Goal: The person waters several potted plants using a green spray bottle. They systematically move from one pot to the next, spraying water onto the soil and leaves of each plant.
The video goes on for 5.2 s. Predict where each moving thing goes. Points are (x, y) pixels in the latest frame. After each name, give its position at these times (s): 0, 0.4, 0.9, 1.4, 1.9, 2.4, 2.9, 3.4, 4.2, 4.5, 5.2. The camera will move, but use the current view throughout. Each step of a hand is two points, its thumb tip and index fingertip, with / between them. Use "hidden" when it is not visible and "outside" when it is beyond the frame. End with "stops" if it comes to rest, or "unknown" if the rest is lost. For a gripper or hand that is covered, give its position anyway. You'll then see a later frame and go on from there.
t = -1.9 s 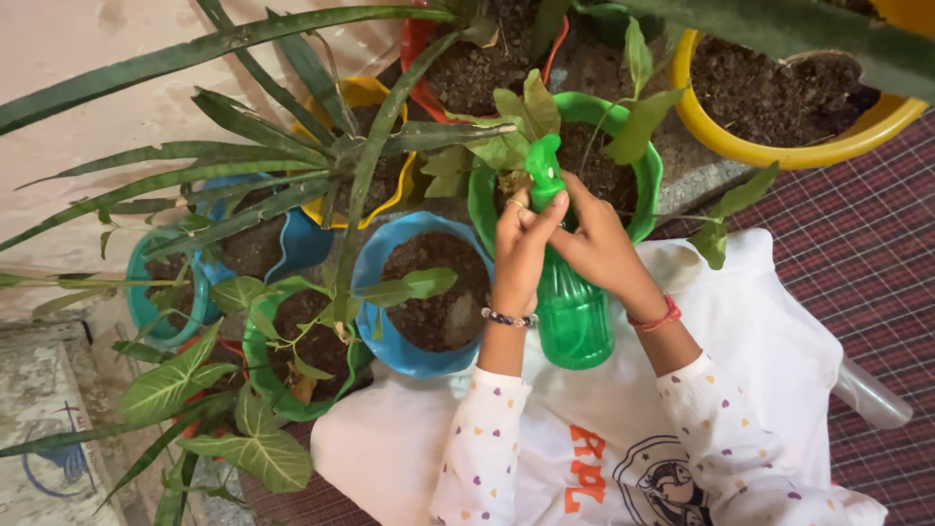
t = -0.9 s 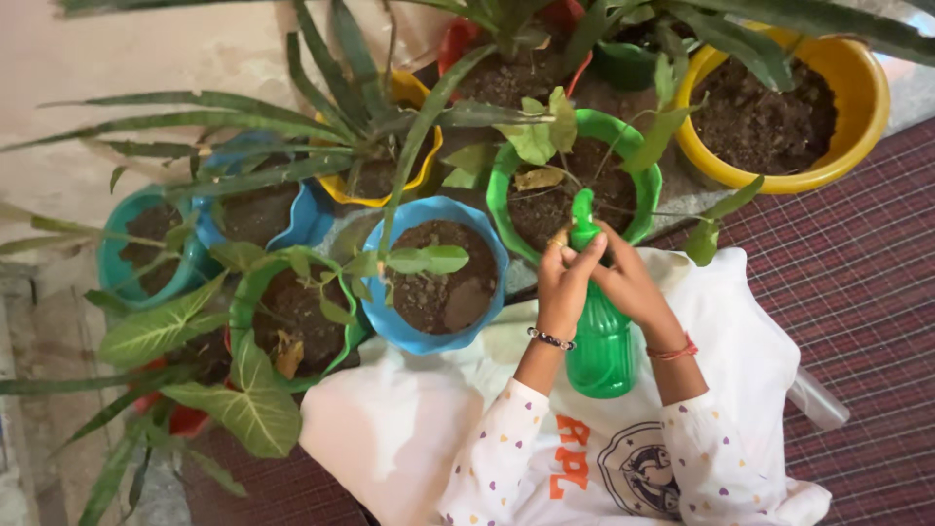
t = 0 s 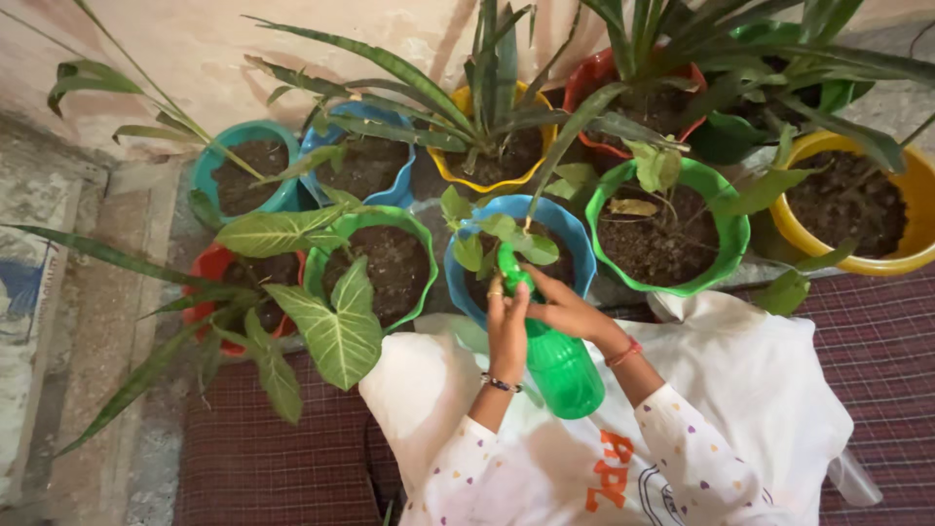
green spray bottle: (551, 351) (518, 334) (532, 334) (574, 367) (579, 373) (455, 301) (455, 302) (464, 315) (469, 321) (460, 317) (443, 306)
left hand: (522, 288)/(507, 269) (470, 265)/(471, 257) (478, 268)/(470, 255) (529, 290)/(511, 292) (534, 300)/(521, 291) (402, 266)/(400, 249) (410, 254)/(405, 250) (419, 264)/(416, 257) (410, 271)/(401, 268) (398, 282)/(405, 271) (384, 285)/(384, 276)
right hand: (518, 308)/(515, 263) (468, 282)/(468, 248) (479, 283)/(473, 282) (539, 315)/(525, 302) (543, 324)/(531, 296) (391, 279)/(390, 250) (387, 262)/(411, 259) (396, 268)/(420, 272) (397, 283)/(426, 283) (398, 298)/(403, 280) (364, 299)/(362, 283)

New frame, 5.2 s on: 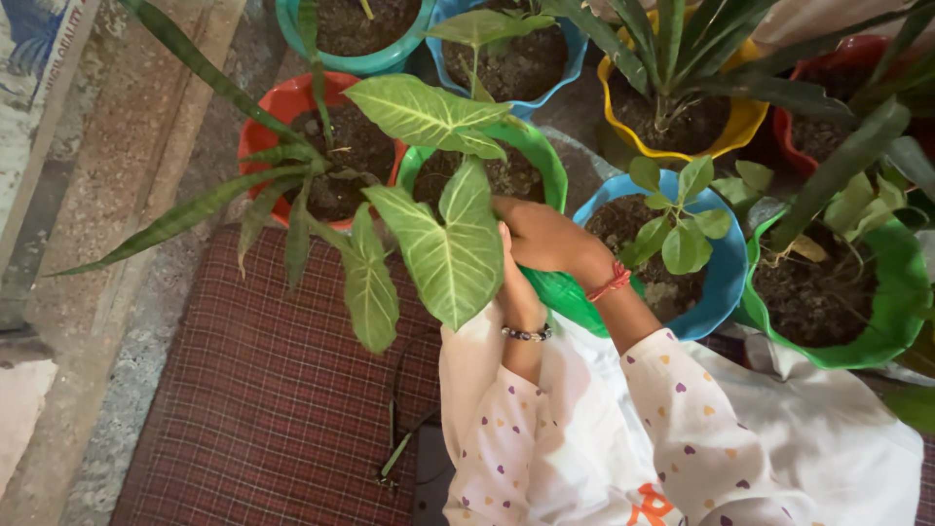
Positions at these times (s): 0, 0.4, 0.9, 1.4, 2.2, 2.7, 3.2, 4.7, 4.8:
green spray bottle: (562, 286) (561, 287) (577, 302) (583, 312) (605, 190) (578, 172) stops
left hand: (501, 230)/(491, 214) (517, 234)/(515, 213) (540, 234)/(543, 246) (538, 243)/(539, 243) (555, 201)/(565, 180) (550, 203)/(574, 190) (551, 200)/(565, 184) (540, 84)/(544, 79) (541, 87)/(547, 81)
right hand: (485, 242)/(480, 217) (505, 240)/(502, 220) (522, 238)/(544, 226) (521, 251)/(537, 232) (602, 86)/(595, 88) (538, 60)/(538, 83) (543, 57)/(538, 79) (526, 81)/(546, 83) (521, 84)/(539, 82)

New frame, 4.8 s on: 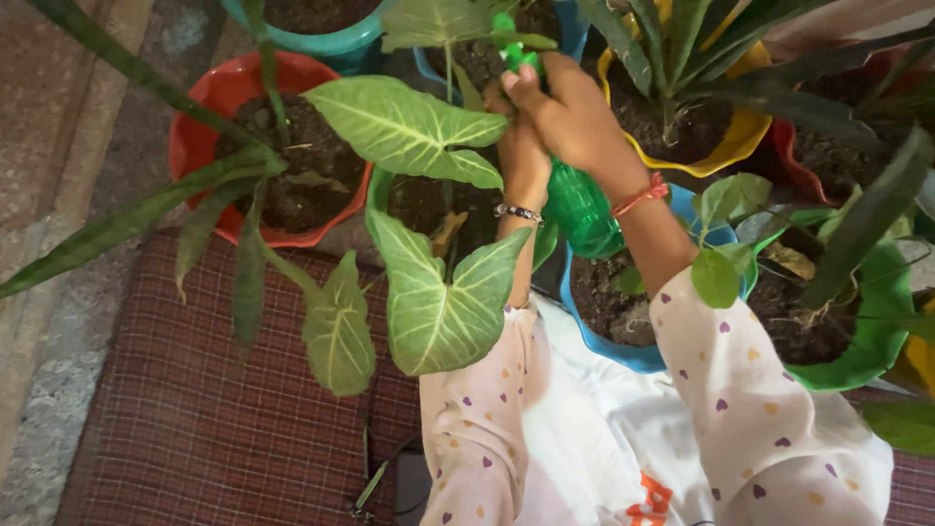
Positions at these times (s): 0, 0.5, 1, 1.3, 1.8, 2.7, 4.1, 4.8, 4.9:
green spray bottle: (567, 175) (573, 176) (574, 205) (607, 251) (609, 253) (627, 314) (663, 427) (619, 474) (614, 472)
left hand: (528, 82)/(532, 73) (543, 72)/(546, 77) (519, 112)/(542, 101) (564, 149)/(582, 134) (611, 152)/(620, 155) (631, 231)/(624, 196) (696, 361)/(674, 340) (620, 394)/(615, 373) (613, 389)/(608, 370)
right hand: (513, 83)/(529, 80) (528, 75)/(556, 67) (522, 119)/(561, 101) (575, 154)/(609, 142) (609, 161)/(639, 140) (638, 261)/(684, 196) (698, 356)/(667, 330) (649, 409)/(637, 374) (643, 407)/(635, 372)

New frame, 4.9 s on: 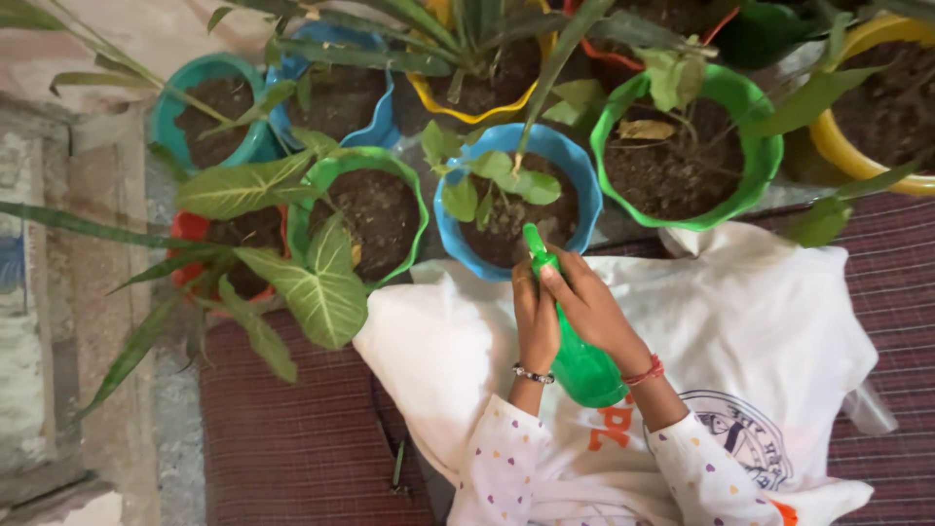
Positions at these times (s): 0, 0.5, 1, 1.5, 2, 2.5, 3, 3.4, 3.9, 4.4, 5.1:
green spray bottle: (576, 339) (549, 319) (531, 314) (553, 322) (570, 326) (592, 311) (591, 299) (593, 300) (642, 270) (645, 244) (650, 266)
left hand: (546, 273)/(544, 261) (501, 265)/(504, 248) (481, 265)/(487, 247) (506, 270)/(505, 253) (535, 270)/(535, 255) (561, 251)/(559, 233) (556, 242)/(555, 225) (557, 243)/(557, 231) (623, 213)/(619, 193) (629, 181)/(624, 170) (625, 203)/(619, 188)
right hand: (546, 272)/(545, 249) (502, 263)/(507, 232) (478, 263)/(491, 232) (506, 272)/(513, 242) (540, 267)/(544, 241) (571, 249)/(571, 222) (570, 236)/(570, 211) (572, 236)/(571, 213) (641, 201)/(644, 174) (653, 164)/(649, 154) (648, 184)/(641, 172)

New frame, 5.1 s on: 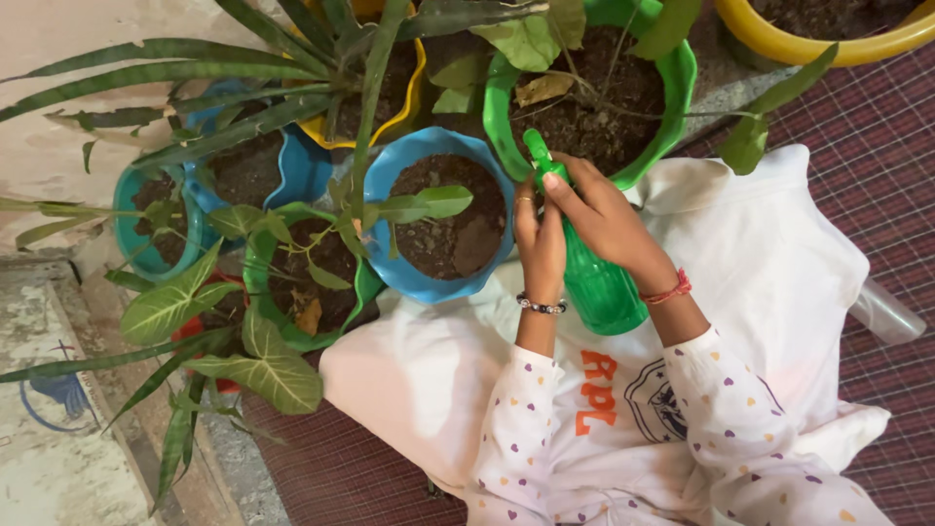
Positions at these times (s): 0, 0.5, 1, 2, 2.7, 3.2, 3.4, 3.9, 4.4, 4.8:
green spray bottle: (590, 260) (595, 274) (611, 282) (639, 257) (646, 211) (644, 187) (642, 189) (650, 252) (642, 282) (629, 272)
left hand: (550, 191)/(544, 171) (557, 207)/(554, 189) (579, 209)/(578, 188) (632, 181)/(628, 149) (618, 137)/(615, 107) (612, 138)/(607, 107) (614, 137)/(609, 107) (620, 133)/(615, 103) (624, 133)/(618, 102) (622, 130)/(625, 99)
right hand: (549, 181)/(551, 157) (557, 201)/(561, 173) (580, 202)/(585, 175) (638, 170)/(635, 145) (675, 102)/(643, 102) (647, 61)/(619, 74) (644, 70)/(623, 78) (661, 139)/(642, 146) (661, 179)/(640, 177) (625, 165)/(605, 154)

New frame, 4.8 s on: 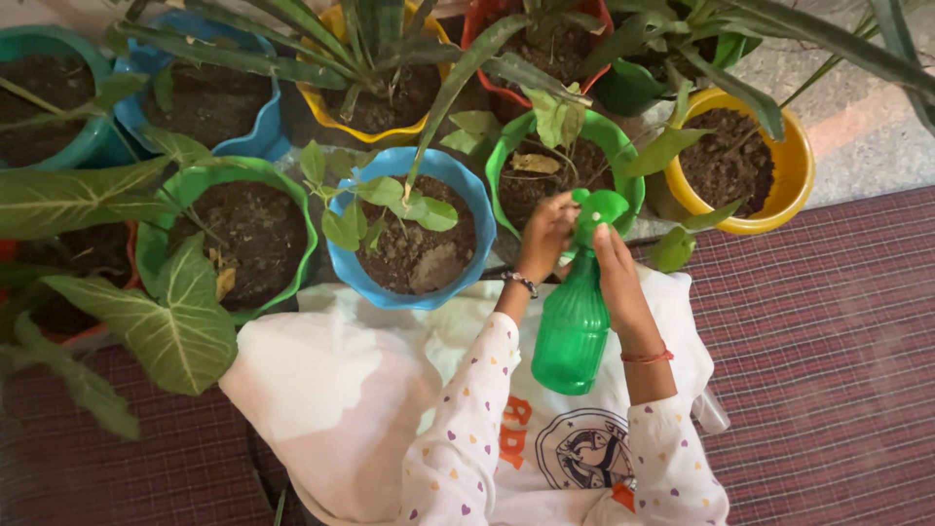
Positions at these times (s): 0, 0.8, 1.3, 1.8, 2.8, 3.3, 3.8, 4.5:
green spray bottle: (576, 311) (601, 309) (684, 310) (750, 274) (729, 245) (756, 219) (748, 213) (747, 202)
left hand: (573, 214)/(578, 195) (577, 222)/(582, 207) (687, 249)/(695, 207) (767, 235)/(756, 206) (739, 217)/(719, 196) (741, 207)/(714, 180) (737, 199)/(718, 174) (745, 209)/(727, 183)
right hand: (603, 227)/(577, 220) (623, 225)/(595, 223) (741, 232)/(714, 207) (772, 198)/(753, 194) (747, 173)/(726, 170) (790, 134)/(757, 149) (760, 128)/(738, 144) (760, 123)/(738, 127)

